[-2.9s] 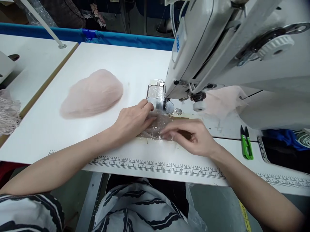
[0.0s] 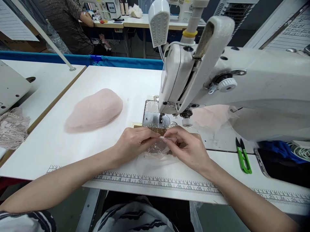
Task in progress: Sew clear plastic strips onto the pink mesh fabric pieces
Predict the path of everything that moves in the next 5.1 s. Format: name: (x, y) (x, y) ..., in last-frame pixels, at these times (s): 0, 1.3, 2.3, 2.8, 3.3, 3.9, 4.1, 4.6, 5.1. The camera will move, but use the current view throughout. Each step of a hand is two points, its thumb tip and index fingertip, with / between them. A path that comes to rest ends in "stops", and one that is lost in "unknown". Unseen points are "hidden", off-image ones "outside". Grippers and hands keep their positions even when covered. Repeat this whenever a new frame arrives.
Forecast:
sheer pink mesh piece: (161, 148) (156, 161) (163, 141) (164, 140) (164, 140) (166, 140) (165, 137) (169, 135) (165, 136)
left hand: (158, 138)/(160, 138) (161, 147)/(160, 150) (160, 139)/(163, 132) (160, 138)/(163, 131) (161, 137)/(163, 130) (161, 135)/(162, 126) (161, 137)/(163, 128) (160, 126)/(162, 129) (159, 135)/(161, 135)
right hand: (165, 139)/(165, 139) (167, 149)/(167, 152) (168, 131)/(164, 127) (167, 129)/(164, 122) (168, 129)/(165, 121) (170, 126)/(166, 119) (167, 139)/(166, 135) (166, 133)/(168, 129) (167, 135)/(167, 136)

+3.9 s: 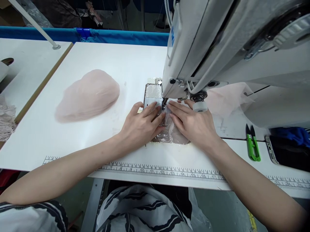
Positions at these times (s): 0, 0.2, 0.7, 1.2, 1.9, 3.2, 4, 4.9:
sheer pink mesh piece: (170, 128) (169, 125) (174, 123) (169, 124) (165, 123) (164, 119) (164, 114) (168, 115)
left hand: (164, 123)/(165, 113) (164, 125)/(167, 115) (163, 113)/(164, 117) (162, 123)/(163, 123) (158, 126)/(166, 121) (158, 122)/(163, 116) (158, 117)/(165, 111) (160, 120)/(165, 111)
right hand: (174, 113)/(169, 105) (171, 127)/(169, 122) (170, 121)/(172, 116) (171, 123)/(171, 124) (173, 124)/(169, 125) (168, 123)/(168, 115) (168, 119)/(169, 110) (187, 111)/(180, 116)

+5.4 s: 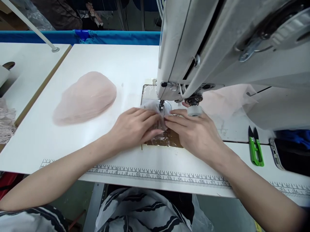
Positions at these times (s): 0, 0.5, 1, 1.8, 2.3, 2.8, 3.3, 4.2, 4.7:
sheer pink mesh piece: (160, 117) (159, 118) (161, 118) (159, 117) (156, 111) (158, 114) stops
left hand: (161, 129)/(158, 116) (158, 123)/(160, 115) (161, 129)/(161, 114) (159, 135)/(160, 122) (158, 128)/(160, 119) (161, 115)/(159, 111) (160, 111)/(159, 111) (158, 110)/(158, 111) (156, 128)/(162, 123)
right hand: (180, 122)/(166, 125) (175, 123)/(163, 124) (176, 121)/(165, 116) (176, 120)/(165, 115) (169, 122)/(164, 127) (167, 109)/(167, 111) (168, 109)/(166, 112) (167, 109)/(167, 113) (168, 127)/(163, 129)

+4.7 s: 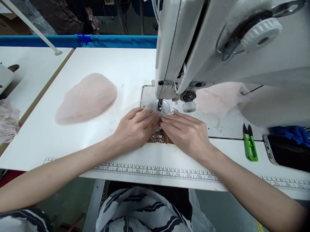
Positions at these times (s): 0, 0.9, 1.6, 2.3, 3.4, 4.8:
sheer pink mesh piece: (157, 113) (156, 112) (156, 111) (155, 108) (149, 104) (141, 93)
left hand: (155, 125)/(161, 120) (155, 126)/(159, 117) (156, 126)/(160, 116) (155, 125)/(160, 115) (153, 128)/(160, 120) (152, 115)/(156, 106)
right hand: (166, 124)/(161, 126) (167, 124)/(160, 124) (168, 123)/(161, 125) (168, 122)/(162, 123) (164, 121)/(162, 119) (167, 117)/(164, 113)

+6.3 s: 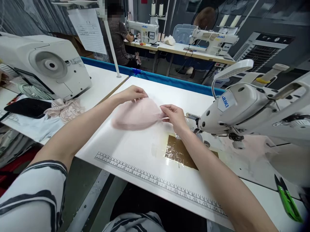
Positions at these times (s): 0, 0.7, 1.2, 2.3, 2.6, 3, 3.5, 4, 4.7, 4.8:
sheer pink mesh piece: hidden hidden (239, 144) (236, 148) (240, 145) (298, 172) outside (205, 186) (194, 169) (195, 170)
left hand: (149, 95)/(147, 98) (135, 96)/(135, 93) (203, 169)/(198, 164) (209, 171)/(211, 165) (234, 183)/(252, 175) (248, 175)/(248, 161) (269, 195)/(259, 188) (205, 162)/(203, 164) (193, 148)/(191, 146) (193, 148)/(193, 146)
right hand: (160, 105)/(161, 108) (174, 133)/(171, 126) (270, 152)/(251, 140) (254, 142)/(246, 141) (263, 145)/(251, 143) outside (278, 207)/outside (223, 179)/(233, 198) (203, 151)/(203, 154) (204, 152)/(203, 152)

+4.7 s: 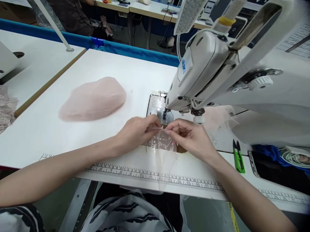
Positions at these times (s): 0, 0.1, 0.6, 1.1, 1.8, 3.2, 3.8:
sheer pink mesh piece: (161, 150) (162, 151) (161, 154) (160, 153) (160, 155) (167, 152) (166, 144)
left hand: (158, 130)/(157, 128) (159, 130)/(159, 127) (160, 132)/(160, 131) (160, 132)/(158, 133) (163, 136)/(165, 129) (158, 136)/(161, 136) (162, 134)/(166, 129)
right hand: (166, 131)/(167, 134) (168, 132)/(167, 132) (168, 134)/(166, 131) (168, 136)/(166, 130) (170, 138)/(166, 138) (165, 127)/(165, 132) (176, 131)/(166, 126)

